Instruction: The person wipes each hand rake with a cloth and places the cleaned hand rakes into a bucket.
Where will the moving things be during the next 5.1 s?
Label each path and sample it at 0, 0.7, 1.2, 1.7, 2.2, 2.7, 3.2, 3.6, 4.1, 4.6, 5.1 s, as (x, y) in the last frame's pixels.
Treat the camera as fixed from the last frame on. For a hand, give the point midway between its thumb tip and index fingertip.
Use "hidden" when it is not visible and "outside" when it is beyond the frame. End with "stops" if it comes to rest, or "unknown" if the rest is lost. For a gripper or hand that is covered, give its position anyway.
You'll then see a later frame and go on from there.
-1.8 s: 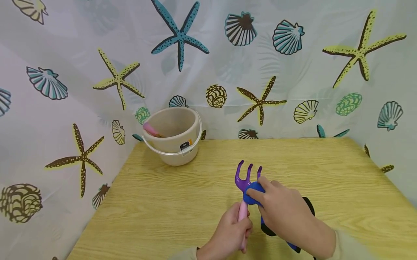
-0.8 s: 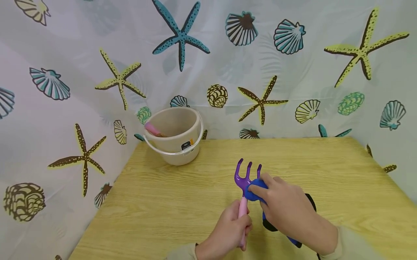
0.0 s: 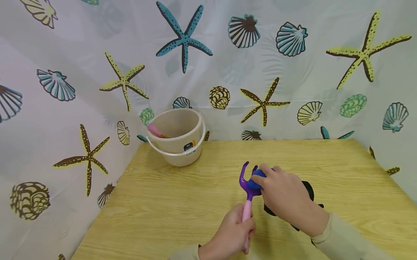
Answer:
blue and black cloth: (257, 180) (257, 187) (269, 205) (256, 188) (256, 188) (264, 191) (270, 177) (262, 181) (260, 180) (259, 171) (252, 172)
right hand: (256, 182) (253, 188) (257, 193) (251, 188) (253, 188) (257, 189) (267, 181) (259, 184) (258, 183) (258, 175) (249, 178)

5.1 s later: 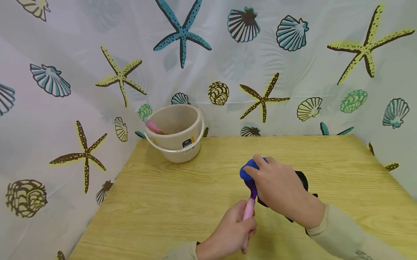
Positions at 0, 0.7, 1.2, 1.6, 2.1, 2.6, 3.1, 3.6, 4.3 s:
blue and black cloth: (251, 169) (258, 187) (255, 188) (260, 183) (261, 189) (260, 185) (269, 177) (267, 179) (258, 185)
right hand: (248, 175) (258, 188) (256, 189) (260, 185) (263, 195) (259, 190) (267, 183) (265, 182) (256, 189)

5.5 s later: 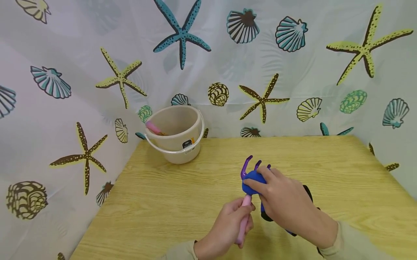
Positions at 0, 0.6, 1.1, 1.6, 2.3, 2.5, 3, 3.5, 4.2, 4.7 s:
purple hand rake with pink handle: (248, 196) (252, 194) (241, 185) (240, 187) (242, 188) (240, 188) (246, 193) (243, 198) (247, 194) (247, 194)
blue and black cloth: (254, 183) (258, 166) (268, 164) (257, 173) (265, 165) (254, 178) (260, 164) (246, 183) (262, 178) (250, 178)
left hand: (254, 204) (254, 206) (242, 191) (243, 191) (244, 195) (244, 193) (247, 201) stops
right hand: (251, 184) (255, 168) (262, 164) (251, 177) (259, 166) (250, 181) (258, 165) (245, 186) (250, 161) (250, 179)

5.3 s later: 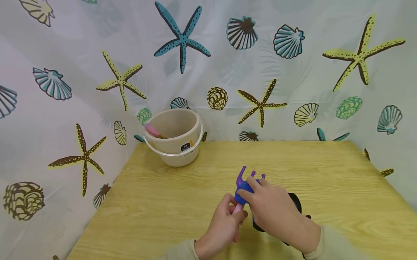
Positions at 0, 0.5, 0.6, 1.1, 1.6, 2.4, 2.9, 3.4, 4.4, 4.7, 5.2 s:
purple hand rake with pink handle: (240, 205) (248, 200) (243, 205) (245, 197) (238, 190) (239, 190) (238, 192) (244, 195) (246, 197) (245, 197) (248, 197)
blue and black cloth: (245, 191) (246, 180) (245, 187) (248, 176) (254, 179) (258, 175) (251, 186) (263, 177) (254, 170) (249, 177) (247, 175)
right hand: (244, 193) (245, 189) (246, 196) (246, 182) (249, 177) (253, 170) (246, 186) (259, 166) (251, 171) (247, 182) (245, 181)

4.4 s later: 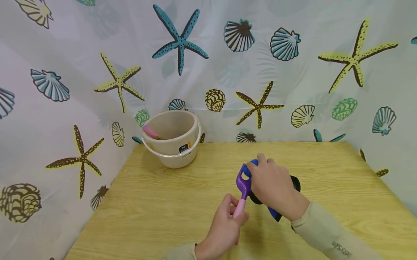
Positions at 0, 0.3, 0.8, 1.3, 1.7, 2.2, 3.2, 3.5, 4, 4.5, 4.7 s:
purple hand rake with pink handle: (244, 198) (242, 198) (246, 198) (235, 204) (240, 193) (239, 191) (242, 199) (250, 202) (241, 196) stops
blue and black cloth: (251, 171) (247, 178) (245, 175) (245, 188) (260, 180) (260, 180) (254, 189) (251, 178) (250, 183) (253, 181) (252, 189)
left hand: (246, 204) (245, 205) (247, 206) (240, 199) (242, 200) (241, 196) (247, 206) (253, 213) (247, 206) stops
right hand: (248, 172) (244, 182) (243, 181) (240, 193) (254, 166) (255, 165) (249, 190) (248, 182) (248, 186) (252, 184) (249, 192)

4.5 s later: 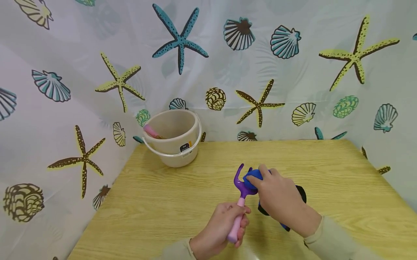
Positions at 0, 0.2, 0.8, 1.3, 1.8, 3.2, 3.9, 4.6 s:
blue and black cloth: (254, 179) (253, 187) (260, 185) (247, 179) (244, 177) (245, 187) (257, 187) (262, 176)
left hand: (248, 206) (247, 205) (246, 202) (248, 204) (247, 205) (246, 201) (241, 196) (241, 199)
right hand: (253, 182) (250, 190) (254, 185) (245, 182) (241, 181) (243, 190) (251, 188) (255, 179)

